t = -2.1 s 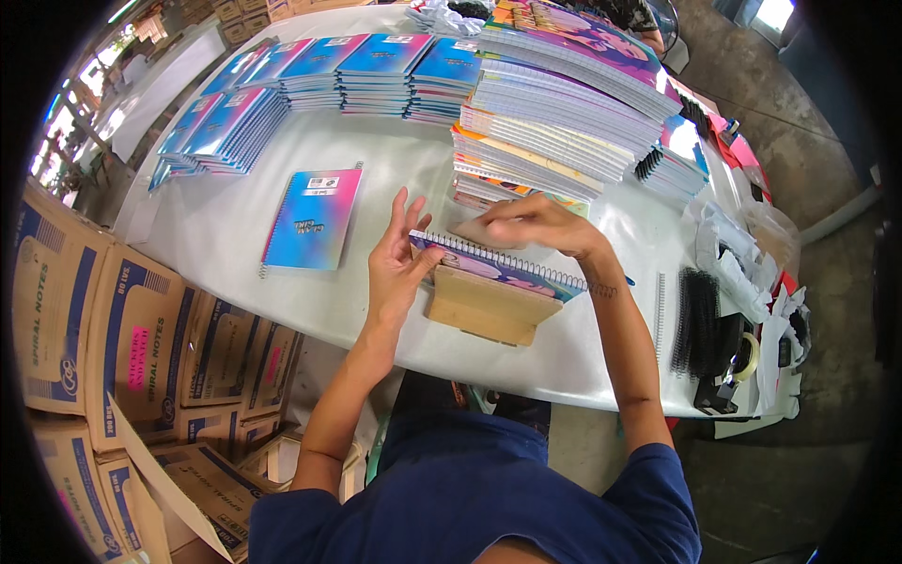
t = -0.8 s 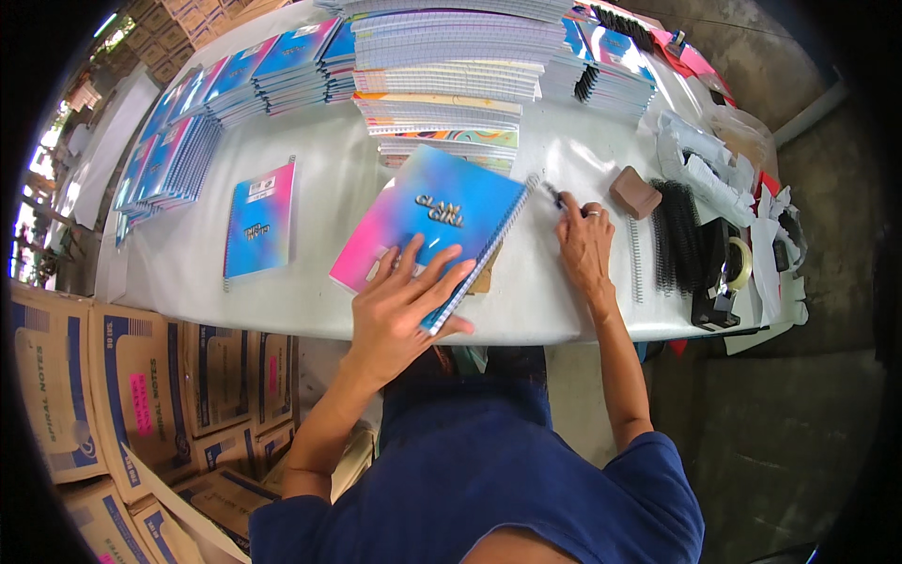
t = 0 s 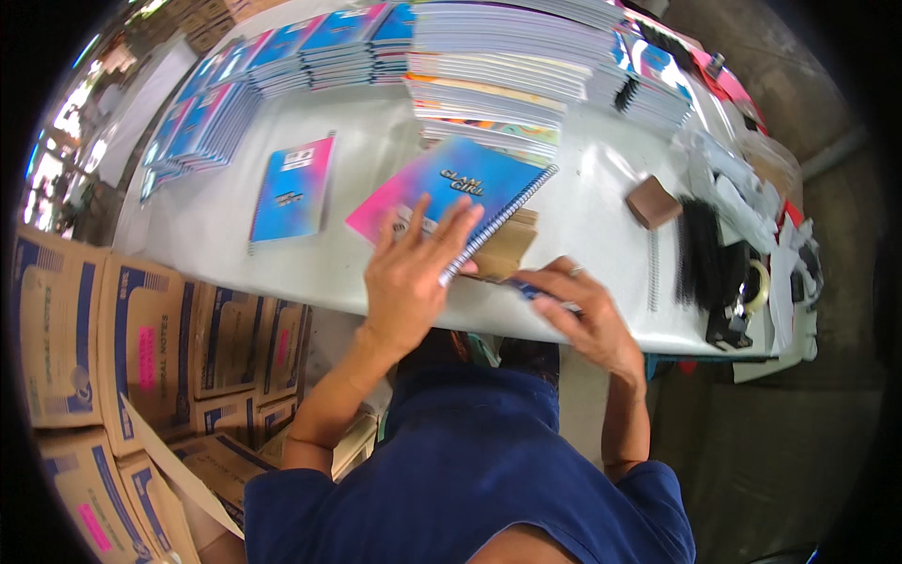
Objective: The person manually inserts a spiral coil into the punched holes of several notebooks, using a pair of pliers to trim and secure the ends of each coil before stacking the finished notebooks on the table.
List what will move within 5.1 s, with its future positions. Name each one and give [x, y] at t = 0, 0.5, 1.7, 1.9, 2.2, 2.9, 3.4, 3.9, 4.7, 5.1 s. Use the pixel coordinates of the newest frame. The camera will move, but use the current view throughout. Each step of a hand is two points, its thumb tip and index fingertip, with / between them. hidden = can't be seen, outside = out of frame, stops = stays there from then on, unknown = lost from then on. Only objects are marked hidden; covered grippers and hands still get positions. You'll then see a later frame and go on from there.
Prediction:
blue and pink notebook: [451, 204] [291, 189] [284, 185] stops
blue and pink notebook: outside outside outside outside outside [479, 209] [482, 206] [482, 206] [470, 210] [469, 210]
blue-handled pliers: [536, 292] [597, 229] stops
black spiral coil: [654, 269] [654, 269] [654, 269] [654, 269] [654, 269] [654, 269] hidden hidden [604, 222] [599, 224]
left hand: [462, 253]/[467, 200] [312, 234]/[312, 186] outside [421, 6]/outside outside [432, 214]/[407, 152] [371, 180]/[336, 137] [536, 229]/[539, 149] [556, 231]/[571, 188] [552, 233]/[572, 188]
right hand: [538, 298]/[527, 274] [663, 148]/[650, 141] outside outside outside [520, 264]/[533, 224] [647, 225]/[656, 201] [653, 216]/[651, 191] [584, 230]/[587, 213] [579, 232]/[585, 218]

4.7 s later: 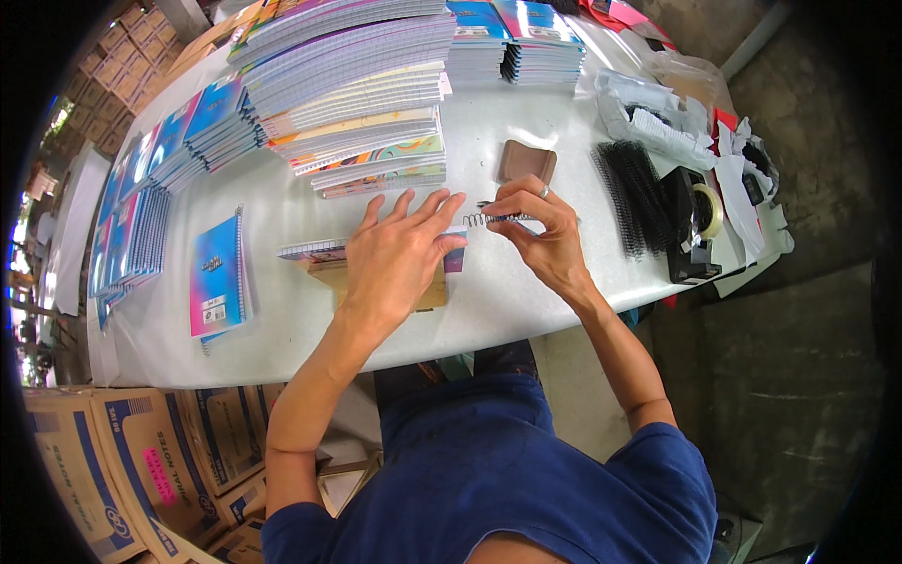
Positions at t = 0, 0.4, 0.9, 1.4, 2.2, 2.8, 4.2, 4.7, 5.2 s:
brown rubber pad: [527, 164] [527, 164] [527, 164] [527, 164] [500, 162] [460, 219] [381, 212] [342, 225] [313, 232]
black spiral coil: [505, 219] [500, 223] [498, 236] [525, 244] [522, 262] [487, 241] [432, 238] [398, 239] [360, 245]
left hand: [460, 244]/[461, 194] [458, 247]/[462, 194] [452, 253]/[465, 199] [460, 261]/[473, 206] [458, 275]/[462, 188] [430, 258]/[400, 161] [368, 258]/[318, 170] [339, 250]/[256, 191] [328, 244]/[262, 204]
right hand: [492, 230]/[487, 213] [487, 235]/[486, 220] [495, 249]/[484, 236] [486, 258]/[478, 240] [524, 185]/[510, 169] [501, 212]/[464, 210] [408, 218]/[397, 218] [374, 207]/[374, 213] [353, 213]/[360, 217]

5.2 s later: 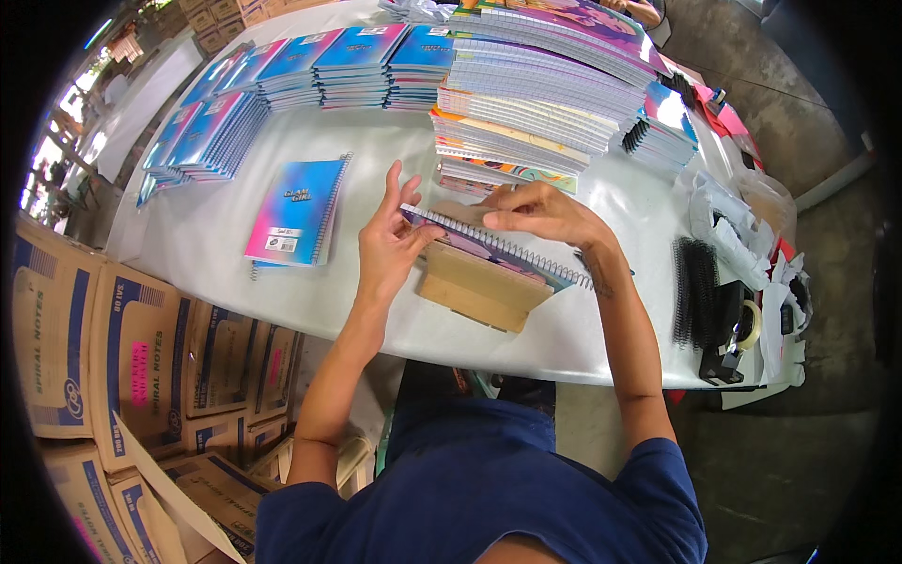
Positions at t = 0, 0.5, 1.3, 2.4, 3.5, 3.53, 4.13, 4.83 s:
blue and pink notebook: [486, 248] [491, 246] [467, 237] [329, 187] [320, 156] [320, 155] [304, 208] [285, 207]
blue and pink notebook: [564, 20] [564, 20] [564, 20] [564, 20] [564, 20] [564, 20] [573, 10] outside
blue-handled pliers: hidden hidden [594, 276] [463, 343] [593, 256] stops
brown rubber pad: [468, 214] [456, 200] [655, 250] stops
black spiral coil: [500, 245] [494, 238] [517, 256] [305, 180] [317, 160] [319, 169] hidden hidden
left hand: [446, 228]/[396, 161] [438, 222]/[402, 163] [496, 306]/[503, 252] [301, 204]/[285, 154] [260, 184]/[274, 145] [257, 187]/[274, 151] [312, 205]/[325, 188] [409, 55]/[377, 8]
right hand: [504, 214]/[494, 219] [477, 208]/[475, 205] [584, 295]/[590, 268] [464, 359]/[466, 322] [608, 236]/[611, 217] [612, 236]/[615, 218] [724, 85]/[700, 91] [661, 16]/[662, 20]

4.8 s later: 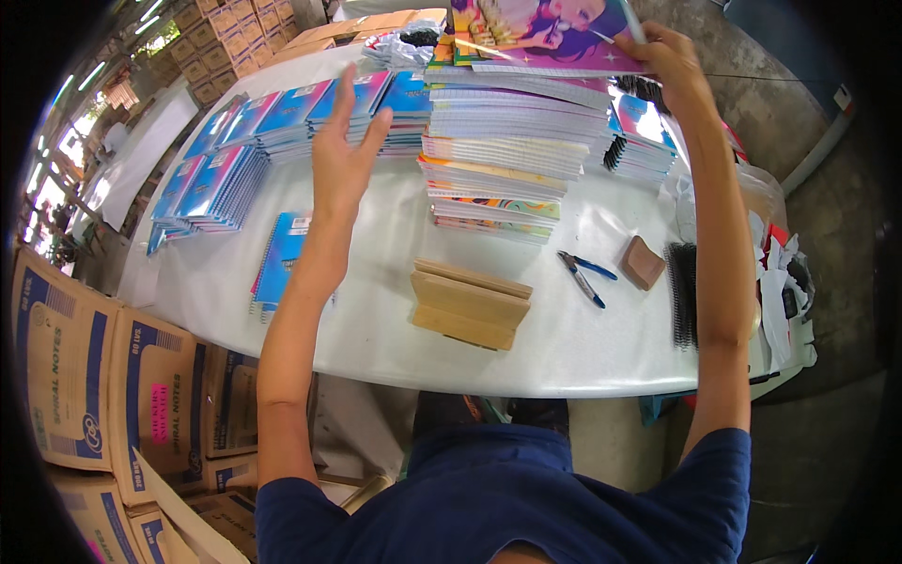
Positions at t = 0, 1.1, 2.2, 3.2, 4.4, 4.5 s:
blue and pink notebook: [543, 31] [453, 284] [473, 282] stops
black spiral coil: hidden hidden [674, 305] [672, 303] [594, 277] [576, 333]
left hand: [391, 110]/[358, 67] [405, 290]/[372, 231] [536, 293]/[546, 229] [516, 294]/[526, 244] [526, 289]/[537, 244] [525, 287]/[537, 242]
right hand: [614, 33]/[617, 37] [561, 287]/[571, 256] [658, 221]/[661, 222] [648, 255]/[665, 234] [585, 282]/[582, 266] [561, 314]/[563, 292]

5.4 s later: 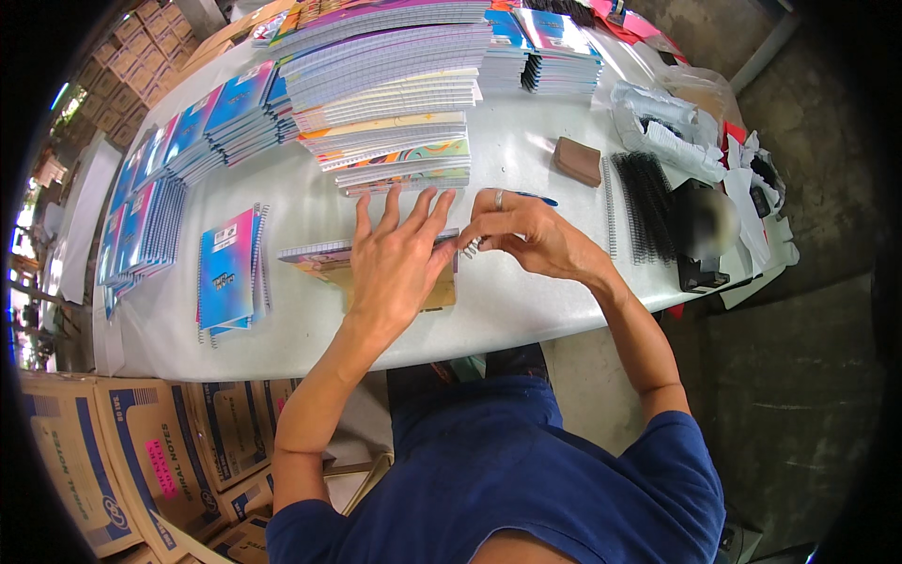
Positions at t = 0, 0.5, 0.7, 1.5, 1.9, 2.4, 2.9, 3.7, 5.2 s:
blue and pink notebook: [369, 252] [368, 252] [367, 254] [366, 261] [369, 257] [371, 252] [374, 253] [375, 253] [402, 244]
brown rubber pad: [576, 161] [576, 161] [576, 161] [570, 160] [560, 150] [452, 221] [428, 219] [389, 209] [494, 170]
black spiral coil: [486, 245] [511, 230] [532, 237] [490, 242] [491, 258] [488, 245] [485, 240] [437, 243] [405, 230]
left hand: [454, 241]/[445, 194] [456, 247]/[451, 196] [454, 250]/[453, 198] [462, 270]/[471, 206] [467, 273]/[471, 191] [440, 263]/[423, 170] [412, 258]/[390, 168] [365, 258]/[331, 175] [321, 233]/[343, 207]
right hand: [484, 239]/[461, 230] [480, 239]/[469, 220] [480, 239]/[468, 216] [575, 169]/[568, 158] [542, 159]/[552, 148] [472, 230]/[449, 214] [450, 224]/[439, 218] [426, 161]/[403, 191] [507, 180]/[504, 168]

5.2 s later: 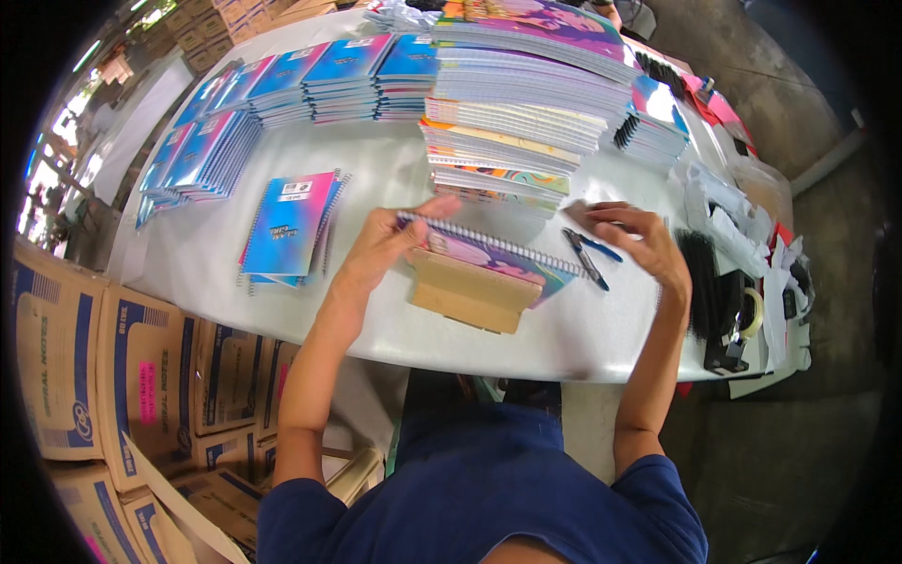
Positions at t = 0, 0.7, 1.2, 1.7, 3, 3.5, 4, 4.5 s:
blue and pink notebook: [489, 255] [450, 243] [446, 243] [290, 181] [297, 224] [287, 227] [279, 230] [300, 227]
notebook with purple cartoon cover: [536, 20] [536, 20] [536, 20] [536, 20] [536, 20] [533, 20] [577, 21] [541, 236]
blue-handled pliers: [591, 254] [568, 280] [498, 341] [591, 252] [594, 263] [594, 263] [594, 263] hidden
brown rubber pad: [589, 216] [646, 245] stops
black spiral coil: [496, 244] [500, 258] [497, 254] [290, 188] [333, 209] [327, 210] [315, 214] [329, 217]
left hand: [421, 219]/[438, 202] [482, 302]/[479, 256] [455, 296]/[473, 253] [267, 234]/[260, 187] [324, 292]/[344, 252] [340, 265]/[351, 235] [332, 198]/[319, 169] [484, 218]/[501, 178]
right hand: [598, 229]/[594, 216] [556, 304]/[562, 267] [502, 356]/[497, 321] [596, 260]/[593, 243] [617, 40]/[635, 59] [613, 38]/[630, 54] [666, 39]/[667, 41] [586, 265]/[601, 252]

